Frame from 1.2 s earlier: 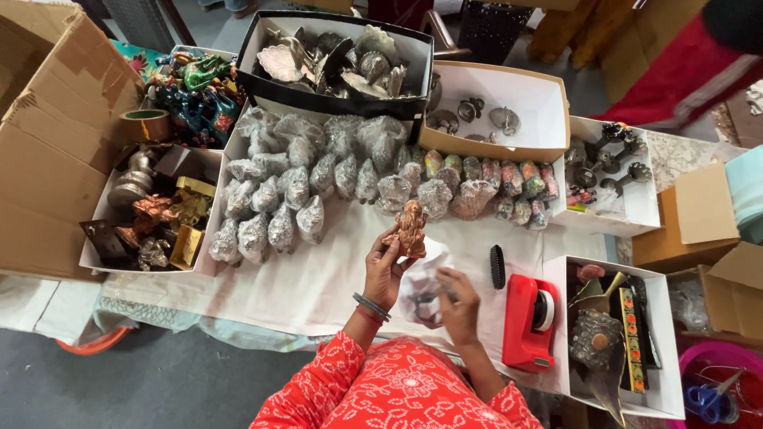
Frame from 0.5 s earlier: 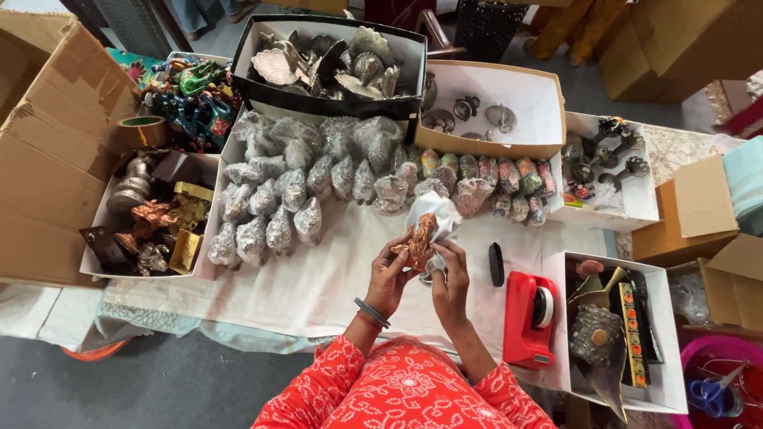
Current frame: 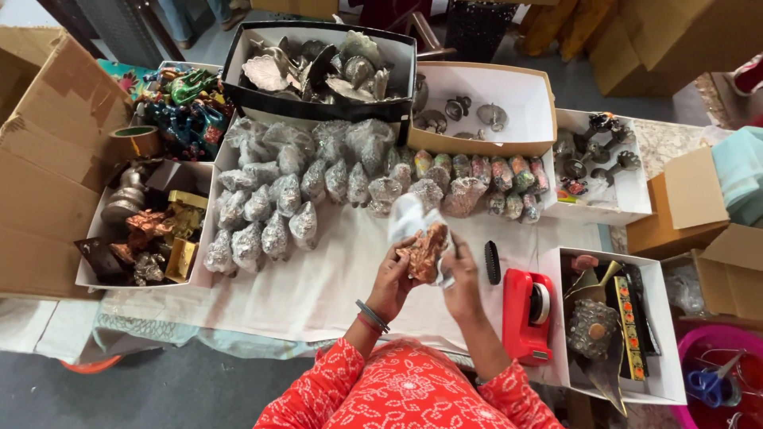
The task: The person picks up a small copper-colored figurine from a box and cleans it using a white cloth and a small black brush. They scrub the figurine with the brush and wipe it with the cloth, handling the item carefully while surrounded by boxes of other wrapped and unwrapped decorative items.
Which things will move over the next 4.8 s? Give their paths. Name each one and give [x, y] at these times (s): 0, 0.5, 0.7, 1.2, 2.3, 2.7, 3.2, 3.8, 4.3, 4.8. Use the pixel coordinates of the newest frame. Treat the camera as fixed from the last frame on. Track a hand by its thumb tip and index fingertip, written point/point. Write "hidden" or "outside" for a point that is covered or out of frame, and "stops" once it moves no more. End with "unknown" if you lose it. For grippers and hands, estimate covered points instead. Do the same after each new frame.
copper-colored figurine: [427, 253] [423, 258] [424, 260] [422, 273] [411, 289] [405, 277] [406, 279] [411, 287] [412, 285] [410, 270]
white cloth: [415, 229] [430, 262] [458, 266] [434, 260] [412, 253] [405, 250] [423, 275] [441, 273] [417, 260] [434, 283]
left hand: [403, 253]/[414, 238] [427, 281]/[404, 235] [428, 282]/[394, 229] [432, 290]/[414, 235] [401, 258]/[423, 264] [391, 251]/[414, 259] [388, 248]/[409, 250] [393, 250]/[416, 253] [391, 253]/[412, 258] [381, 249]/[404, 245]
right hand: [448, 253]/[448, 233] [440, 259]/[443, 255] [472, 257]/[476, 252] [448, 254]/[443, 250] [431, 266]/[428, 242] [423, 273]/[422, 250] [437, 285]/[421, 274] [462, 280]/[451, 268] [433, 284]/[424, 266] [450, 283]/[444, 268]

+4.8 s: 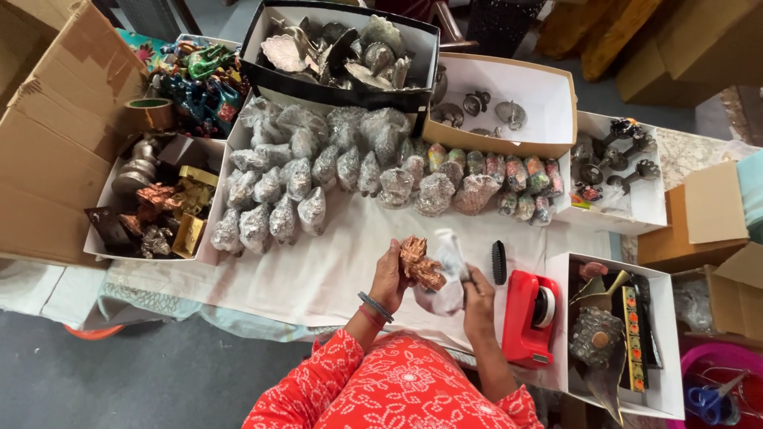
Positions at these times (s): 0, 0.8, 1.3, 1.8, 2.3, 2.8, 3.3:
copper-colored figurine: [420, 265] [447, 262] [423, 239] [422, 243] [429, 251] [419, 254] [424, 261]
white cloth: [444, 279] [445, 261] [425, 301] [433, 315] [491, 314] stops
left hand: [392, 242]/[414, 239] [439, 282]/[438, 264] [418, 258]/[413, 245] [417, 259]/[412, 247] [420, 265]/[418, 254] [408, 270]/[411, 265] [406, 274]/[407, 265]
right hand: [459, 281]/[453, 265] [470, 260]/[465, 252] [438, 287]/[437, 279] [439, 313]/[442, 301] [439, 270]/[436, 261] [425, 264]/[421, 264] [429, 268]/[427, 266]

